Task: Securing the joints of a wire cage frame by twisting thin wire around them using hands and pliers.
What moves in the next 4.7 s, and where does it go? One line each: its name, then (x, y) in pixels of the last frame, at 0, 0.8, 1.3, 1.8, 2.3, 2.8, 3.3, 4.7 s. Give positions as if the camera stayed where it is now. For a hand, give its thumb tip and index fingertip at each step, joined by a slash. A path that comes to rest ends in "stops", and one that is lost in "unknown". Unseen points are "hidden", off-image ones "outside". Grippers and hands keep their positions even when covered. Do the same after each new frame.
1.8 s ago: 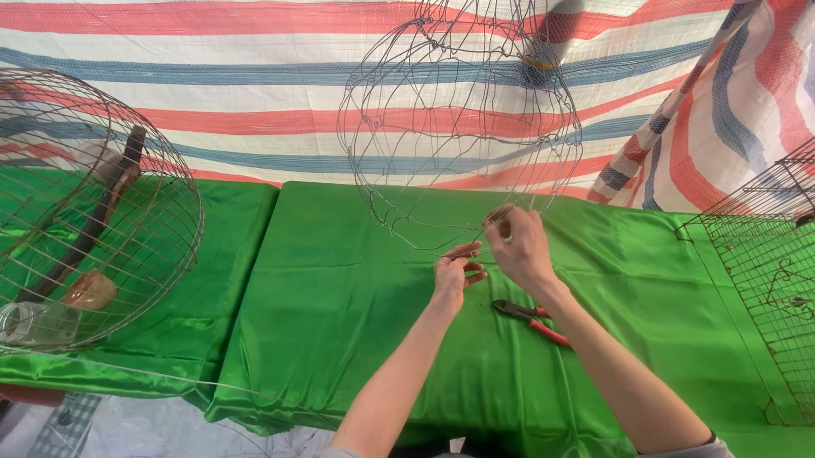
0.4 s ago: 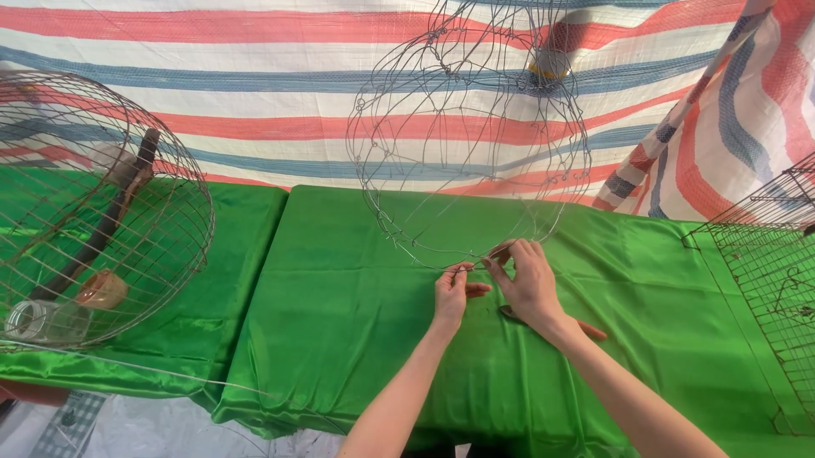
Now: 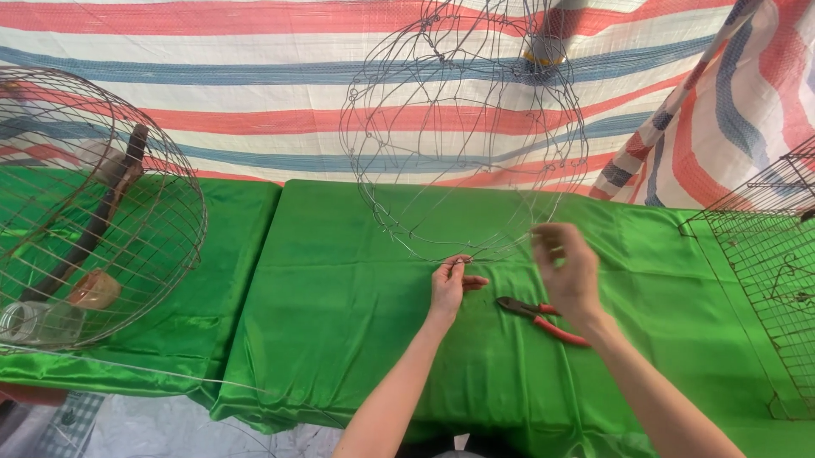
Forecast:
right hand: (535, 246)/(536, 230) (502, 241)/(506, 230) (503, 247)/(502, 236) (502, 216)/(504, 206) (480, 228)/(499, 215) (481, 225)/(500, 213) (512, 227)/(522, 199) (524, 162)/(541, 152)

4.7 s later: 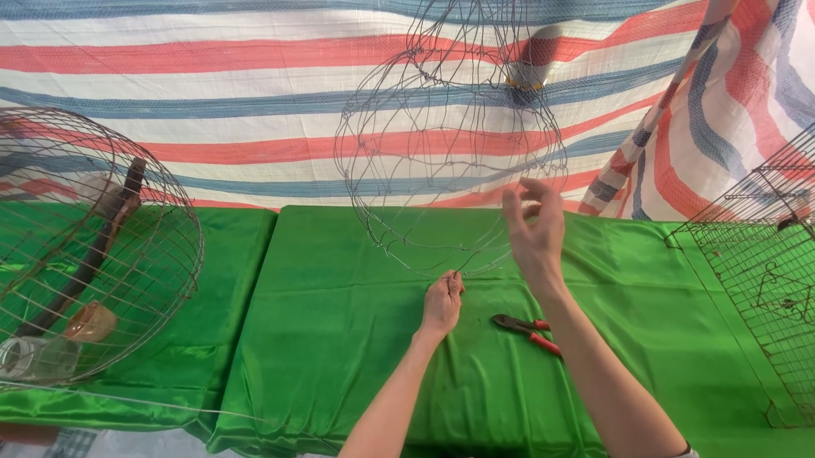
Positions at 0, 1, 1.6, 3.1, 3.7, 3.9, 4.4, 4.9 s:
left hand: (457, 273)/(462, 294) (456, 274)/(463, 294) (456, 274)/(462, 296) (451, 276)/(459, 296) stops
right hand: (508, 189)/(523, 179) (499, 211)/(511, 192) (490, 218)/(496, 200) (465, 165)/(504, 162) (465, 170)/(514, 167) (463, 167)/(509, 168) (461, 175)/(496, 167) (535, 184)/(536, 161)

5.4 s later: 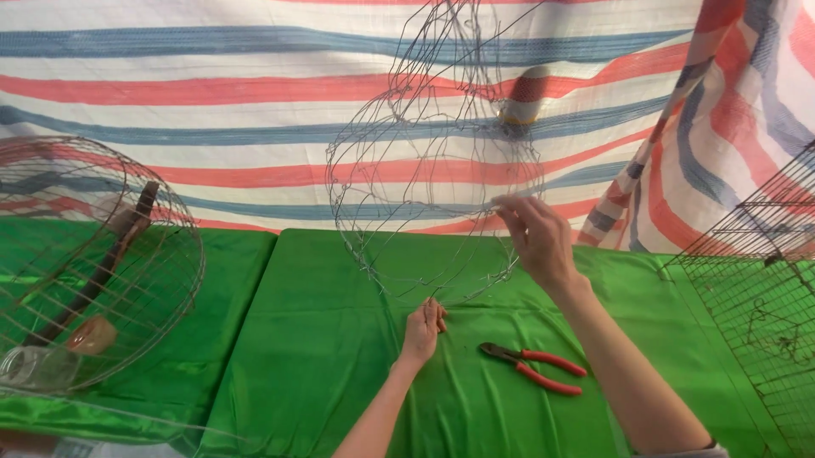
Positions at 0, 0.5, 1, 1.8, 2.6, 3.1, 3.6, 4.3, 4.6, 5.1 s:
left hand: (432, 302)/(440, 324) (434, 302)/(441, 323) (437, 300)/(443, 323) (435, 301)/(442, 324) (420, 297)/(443, 308) (419, 298)/(443, 318) (419, 299)/(444, 314) (418, 304)/(437, 303) (415, 300)/(430, 298) (419, 293)/(431, 290)
right hand: (498, 210)/(494, 205) (509, 205)/(485, 202) (500, 201)/(479, 204) (475, 298)/(478, 266) (443, 272)/(439, 267) (443, 274)/(437, 271) (443, 279)/(437, 278) (441, 284)/(437, 282) (442, 282)/(437, 281) (490, 294)/(481, 266)

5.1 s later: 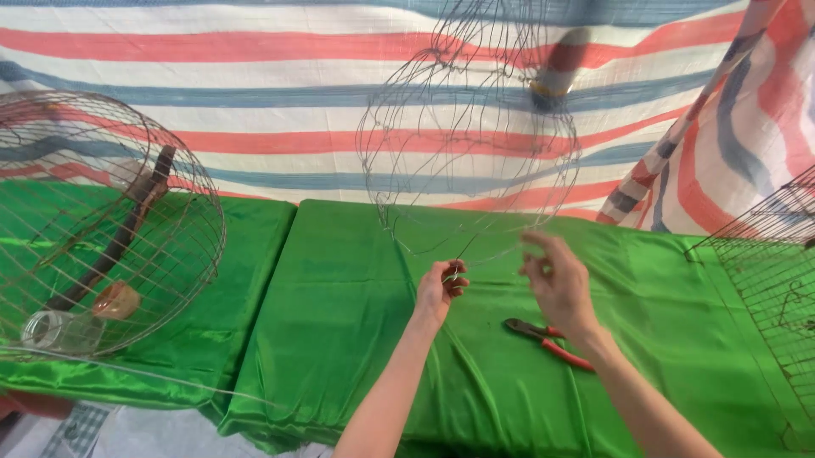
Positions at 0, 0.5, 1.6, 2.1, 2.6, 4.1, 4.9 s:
gourd-shaped wire cage frame: (469, 142) (468, 147) (469, 157) (473, 159) (471, 165) stops
left hand: (447, 263)/(459, 261) (450, 278)/(458, 273) (458, 301)/(459, 295) (450, 293)/(428, 273) (462, 288)/(467, 284) (447, 284)/(457, 282) (448, 287)/(455, 284)
right hand: (531, 263)/(523, 234) (506, 274)/(519, 255) (514, 119)/(513, 98) (518, 122)/(514, 102) (527, 136)/(537, 98) (458, 302)/(457, 284) (461, 296)/(459, 289)

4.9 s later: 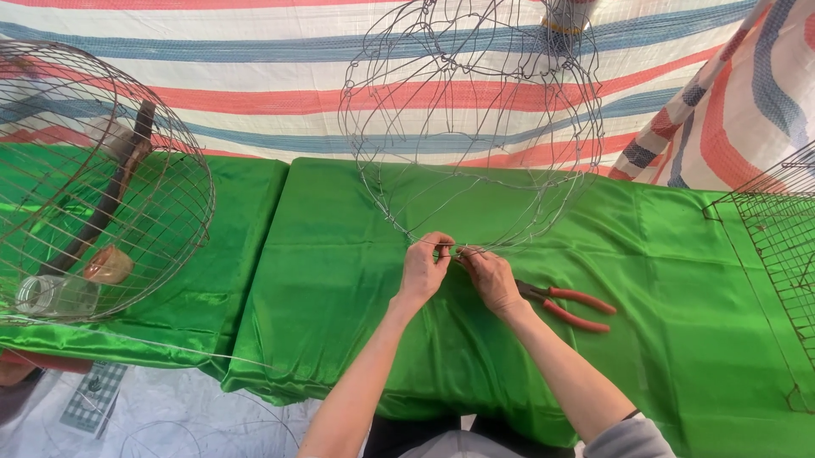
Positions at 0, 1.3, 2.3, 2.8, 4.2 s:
left hand: (446, 250)/(453, 247) (458, 264)/(458, 250) (454, 242)/(458, 245) (455, 242)/(459, 245) (442, 242)/(464, 244)
right hand: (460, 259)/(458, 252) (466, 257)/(467, 244) (463, 251)/(458, 245) (469, 248)/(454, 244) (576, 327)/(579, 292)

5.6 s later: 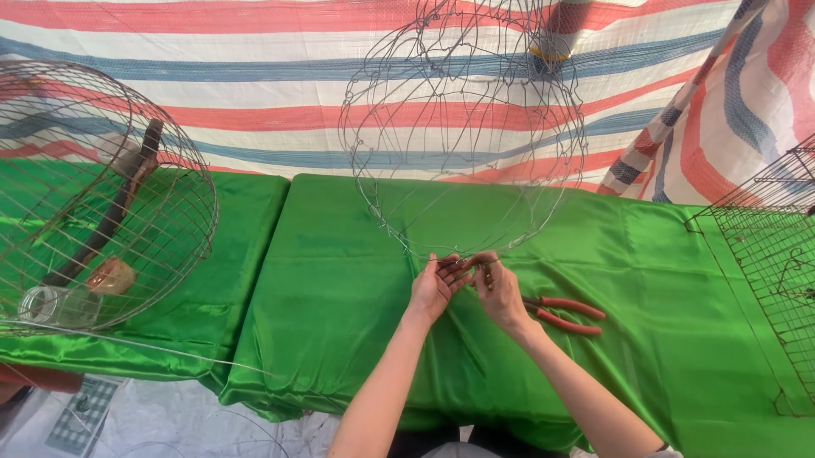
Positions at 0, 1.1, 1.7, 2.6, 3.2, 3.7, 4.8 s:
left hand: (430, 254)/(455, 257) (425, 253)/(450, 252) (443, 259)/(450, 248) (433, 270)/(448, 262) (432, 270)/(447, 262) (429, 271)/(443, 263) (313, 132)/(320, 117)
right hand: (477, 269)/(469, 264) (500, 246)/(500, 241) (480, 245)/(483, 236) (463, 283)/(461, 266) (464, 285)/(473, 247) (518, 288)/(517, 262) (567, 139)/(570, 143)

